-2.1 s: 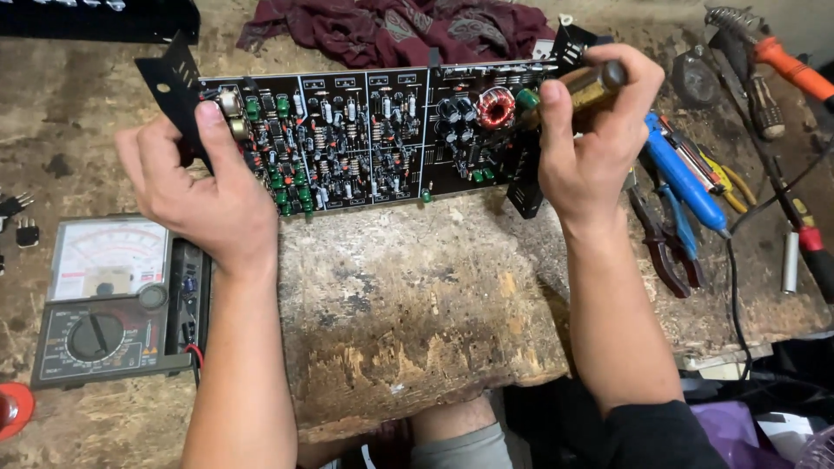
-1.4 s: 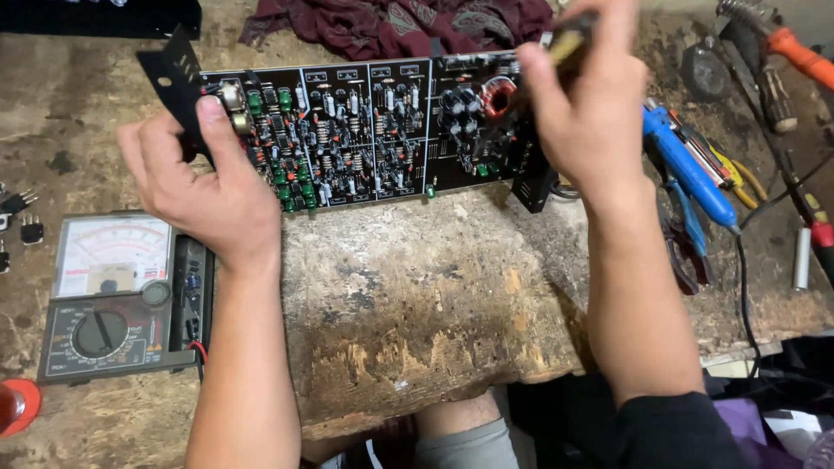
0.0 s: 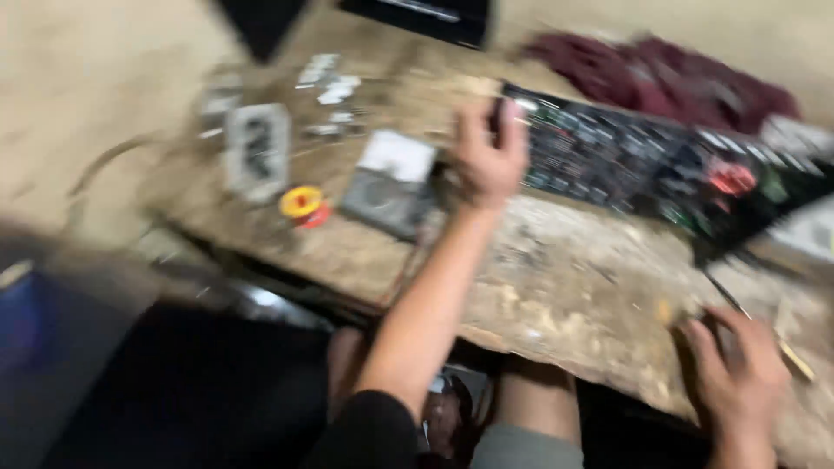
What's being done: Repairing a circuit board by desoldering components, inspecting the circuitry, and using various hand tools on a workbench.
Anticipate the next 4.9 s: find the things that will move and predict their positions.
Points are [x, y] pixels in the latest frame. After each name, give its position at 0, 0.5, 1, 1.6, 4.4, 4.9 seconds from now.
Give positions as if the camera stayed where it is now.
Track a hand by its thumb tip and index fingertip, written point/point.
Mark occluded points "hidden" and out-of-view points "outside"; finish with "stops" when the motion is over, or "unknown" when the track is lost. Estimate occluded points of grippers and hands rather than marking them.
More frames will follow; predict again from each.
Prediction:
left hand: [512, 110]/[497, 105] [453, 170]/[431, 141] [235, 181]/[207, 178] [227, 195]/[195, 178] unknown
right hand: [694, 323]/[708, 312] [656, 363]/[666, 345] [628, 349]/[641, 332] [280, 173]/[270, 157] unknown

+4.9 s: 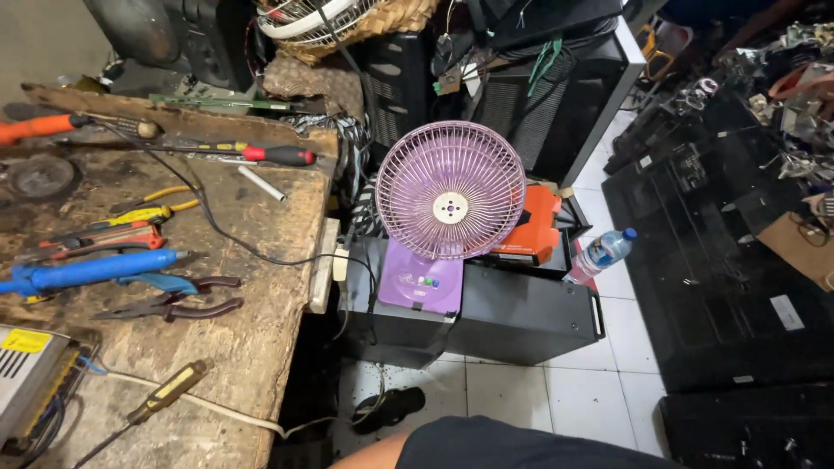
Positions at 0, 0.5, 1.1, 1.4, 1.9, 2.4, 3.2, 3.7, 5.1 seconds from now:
right hand: [67, 454]/[69, 433] outside outside outside outside outside outside outside outside

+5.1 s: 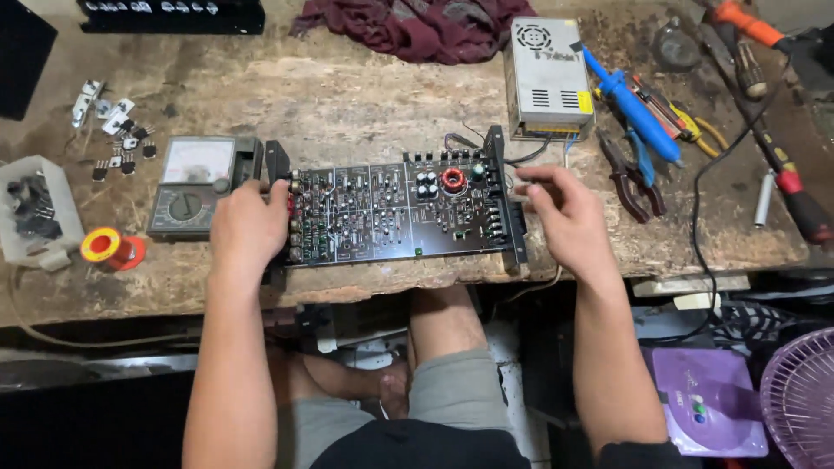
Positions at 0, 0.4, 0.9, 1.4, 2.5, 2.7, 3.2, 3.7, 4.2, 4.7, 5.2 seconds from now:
left hand: [282, 186]/[264, 193] [453, 285]/[451, 263] [452, 293]/[448, 280] [453, 288]/[455, 281] [167, 237]/[154, 231] [164, 236]/[156, 233] [163, 236]/[159, 234] [165, 237]/[163, 233] stops
right hand: [530, 191]/[519, 178] [457, 288]/[447, 274] [453, 292]/[457, 276] [449, 292]/[457, 272] [442, 224]/[443, 208] [440, 222]/[439, 208] [438, 223]/[439, 208] [439, 223]/[440, 207] [439, 222]/[440, 206] [439, 222]/[440, 207] [446, 220]/[443, 203]

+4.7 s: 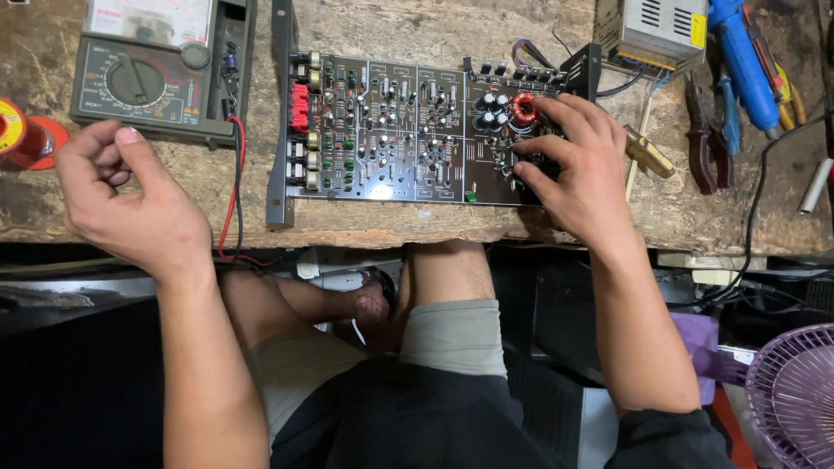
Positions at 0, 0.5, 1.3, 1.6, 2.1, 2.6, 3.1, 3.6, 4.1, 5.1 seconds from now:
amplifier circuit board with black end plates: [430, 134] [430, 134] [430, 134] [430, 134] [430, 134] [430, 134] [430, 134] [436, 138] [441, 145] [460, 141]
left hand: [122, 138]/[117, 130] [128, 141]/[123, 133] [136, 138]/[135, 129] [139, 138]/[139, 130] [144, 142]/[144, 134] [148, 140]/[146, 133] [134, 141]/[131, 133] [546, 223]/[555, 160] [540, 212]/[545, 158] [539, 206]/[545, 154]
right hand: [513, 169]/[518, 149] [527, 168]/[526, 145] [545, 187]/[523, 157] [541, 190]/[522, 159] [547, 188]/[535, 151] [544, 185]/[528, 152] [556, 178]/[546, 148] [595, 204]/[638, 154] [603, 193]/[634, 154] [610, 192]/[619, 154]

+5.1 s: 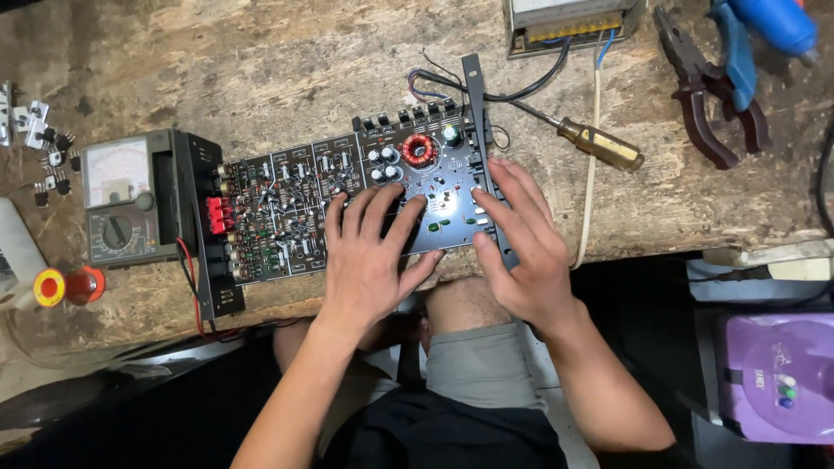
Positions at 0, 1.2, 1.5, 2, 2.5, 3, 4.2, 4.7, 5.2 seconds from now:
amplifier circuit board with black end plates: [349, 202] [342, 205] [346, 201] [346, 200] [316, 238] [323, 224] [334, 207] stops
screwdriver with amber handle: [580, 134] [525, 228] [525, 224] [528, 222] [664, 112] [639, 119] stops
orange and yellow solder spool: [68, 287] [68, 287] [68, 287] [68, 287] [68, 287] [68, 287] [68, 287] [39, 300] [157, 320]
orange-handled soldering iron: hidden hidden hidden hidden outside outside outside outside [603, 174]
left hand: [438, 250]/[422, 197] [436, 250]/[415, 198] [439, 250]/[420, 195] [438, 251]/[421, 197] [396, 287]/[357, 232] [207, 251]/[192, 238] [106, 304]/[73, 287] [58, 280]/[4, 304] [157, 323]/[109, 314]
right hand: [486, 229]/[474, 189] [516, 261]/[523, 219] [516, 251]/[531, 213] [526, 249]/[533, 213] [659, 160]/[687, 111] [476, 205]/[482, 173] [673, 60]/[650, 56] unknown

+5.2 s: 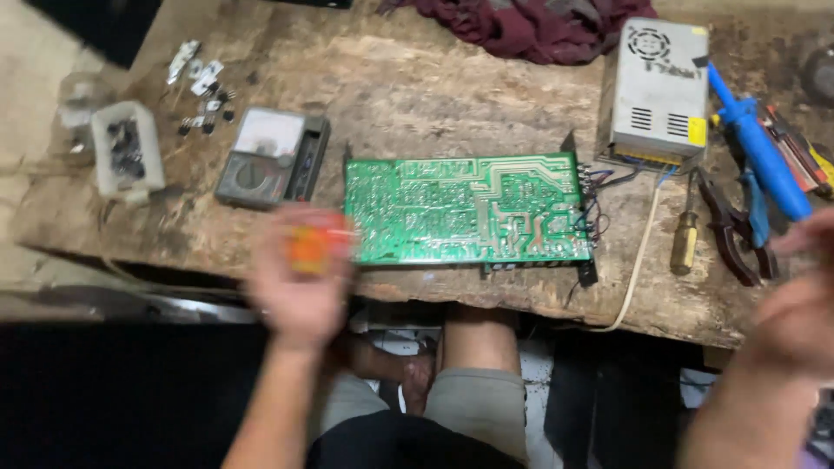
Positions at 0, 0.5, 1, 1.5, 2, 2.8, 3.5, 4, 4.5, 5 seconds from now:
orange and yellow solder spool: [317, 248] [479, 308] [499, 314] [486, 218] [491, 161] [492, 165] [490, 165] [491, 168] stops
orange-handled soldering iron: [726, 223] [573, 321] [577, 320] [618, 303] [572, 265] [564, 256] stops
left hand: [341, 244]/[313, 225] [517, 323]/[474, 290] [537, 334]/[518, 296] [499, 228]/[487, 203] [488, 174]/[480, 149] [488, 175]/[481, 152] [489, 175]/[481, 153] [489, 177]/[480, 155] stops
right hand: [829, 299]/[776, 245] [513, 361]/[568, 332] [540, 328]/[565, 334] [590, 354]/[605, 323] [584, 296]/[590, 281] [576, 288]/[579, 274] stops

